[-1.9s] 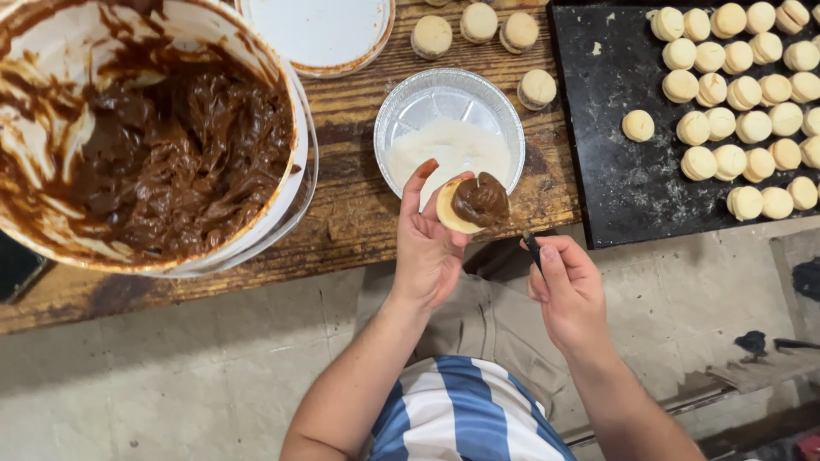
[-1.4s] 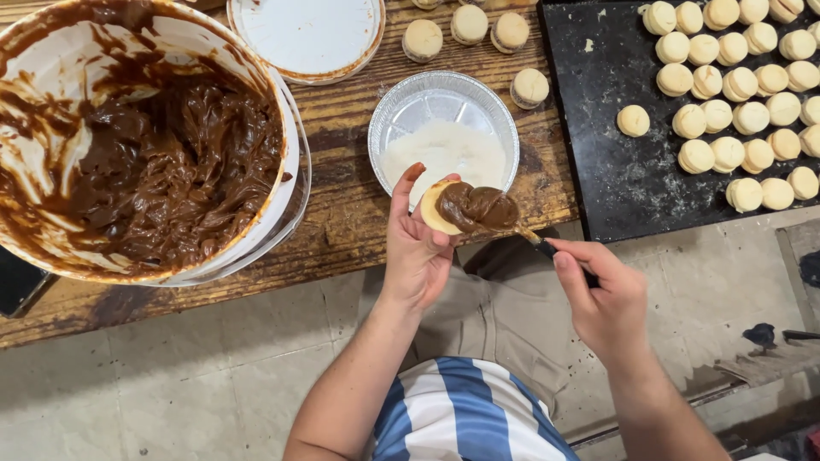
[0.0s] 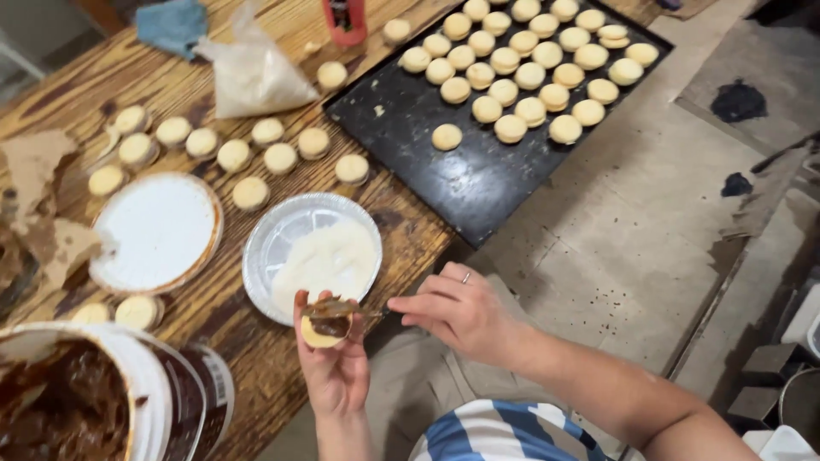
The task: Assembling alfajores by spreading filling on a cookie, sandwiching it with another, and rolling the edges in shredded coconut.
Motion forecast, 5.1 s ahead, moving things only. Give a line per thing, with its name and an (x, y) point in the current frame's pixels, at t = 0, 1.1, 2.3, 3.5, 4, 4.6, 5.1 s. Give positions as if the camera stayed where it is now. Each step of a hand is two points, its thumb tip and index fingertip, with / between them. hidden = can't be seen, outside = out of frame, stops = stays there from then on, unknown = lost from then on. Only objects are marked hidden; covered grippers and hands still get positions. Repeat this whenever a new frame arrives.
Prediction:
black-handled metal spoon: (374, 311) (396, 316) (403, 316) (413, 302) (422, 296) (432, 272) (418, 285)
round cookie with brown filling: (324, 328) (340, 326) (348, 325) (360, 311) (366, 304) (365, 309) (354, 303)
left hand: (323, 349)/(301, 294) (334, 347)/(319, 292) (346, 351)/(324, 294) (345, 342)/(336, 279) (355, 331)/(335, 277) (351, 341)/(337, 273) (338, 335)/(331, 271)
right hand: (405, 320)/(392, 299) (426, 326)/(417, 306) (431, 320)/(422, 302) (442, 307)/(431, 294) (450, 305)/(439, 292) (461, 279)/(451, 267) (451, 292)/(438, 278)

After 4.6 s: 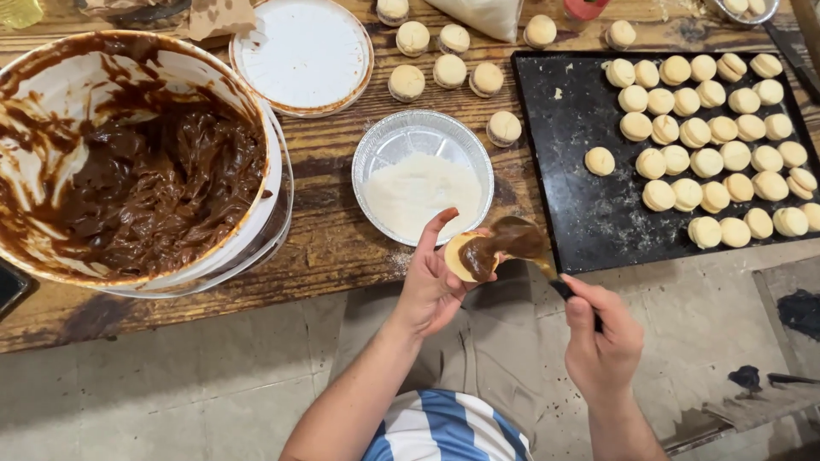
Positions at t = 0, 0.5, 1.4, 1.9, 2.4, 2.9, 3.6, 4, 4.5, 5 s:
black-handled metal spoon: (548, 270) (534, 272) (535, 269) (523, 270) (520, 275) (545, 272) (520, 269) (544, 274) (541, 270) (539, 258)
round cookie with brown filling: (469, 257) (460, 245) (464, 241) (463, 248) (455, 242) (470, 244) (453, 238) (454, 229) (455, 237) (466, 238)
left hand: (450, 277)/(456, 209) (440, 263)/(449, 203) (441, 255)/(458, 198) (457, 265)/(460, 205) (446, 258)/(447, 202) (458, 265)/(462, 201) (447, 261)/(450, 199) (444, 247)/(448, 196) (455, 249)/(452, 198) (456, 257)/(453, 200)
right hand: (574, 295)/(570, 278) (558, 300)/(562, 281) (561, 298)/(565, 278) (549, 296)/(553, 273) (551, 308)/(555, 287) (568, 299)/(572, 281) (553, 305)/(558, 279) (571, 315)/(579, 292) (561, 299)/(575, 279) (558, 297)/(565, 277)

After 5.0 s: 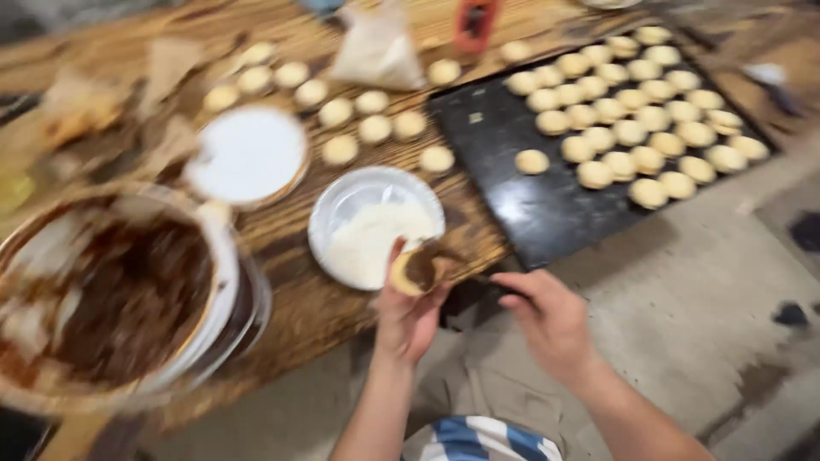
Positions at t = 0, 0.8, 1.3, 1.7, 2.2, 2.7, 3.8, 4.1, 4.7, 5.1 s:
black-handled metal spoon: (473, 271) (470, 287) (488, 289) (474, 272) (468, 270) (481, 261) (316, 215) hidden hidden hidden
round cookie with brown filling: (414, 273) (409, 274) (403, 267) (410, 273) (407, 272) (402, 263) (362, 301) (344, 339) (354, 352) (363, 342)
left hand: (404, 293)/(397, 243) (392, 295)/(397, 240) (378, 290)/(393, 240) (392, 295)/(398, 242) (383, 296)/(397, 238) (372, 286)/(392, 236) (338, 334)/(344, 266) (335, 365)/(327, 306) (340, 367)/(343, 315) (331, 311)/(348, 274)
right hand: (501, 300)/(498, 281) (493, 309)/(488, 290) (509, 312)/(504, 297) (497, 289)/(492, 273) (489, 283)/(479, 267) (498, 286)/(490, 271) (344, 231)/(329, 197) (156, 277)/(135, 237) (493, 209)/(500, 187) (515, 183)/(519, 152)

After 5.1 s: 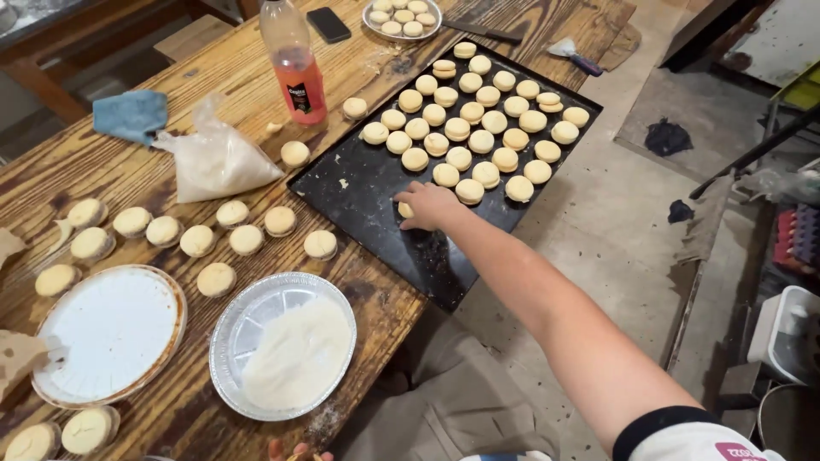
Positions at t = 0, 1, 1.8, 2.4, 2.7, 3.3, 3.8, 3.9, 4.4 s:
round cookie with brown filling: outside (332, 430) (370, 420) (372, 415) (375, 411) (372, 409) (362, 397) (360, 398) (352, 410)
plain round cookie: (406, 209) (455, 351) (412, 383) (411, 390) (411, 383) (405, 390) (394, 383) (390, 382) (381, 387)
left hand: (269, 456)/(275, 403) (313, 429)/(310, 394) (340, 458)/(342, 370) (342, 452)/(340, 371) (344, 447)/(339, 370) (354, 447)/(326, 372) (369, 420)/(316, 380) (369, 415)/(315, 381) (364, 428)/(304, 381)
right hand: (404, 228)/(395, 198) (466, 369)/(454, 320) (440, 402)/(401, 339) (433, 416)/(405, 338) (431, 411)/(404, 334) (429, 414)/(396, 346) (405, 419)/(392, 352) (400, 415)/(391, 353) (401, 413)/(373, 355)

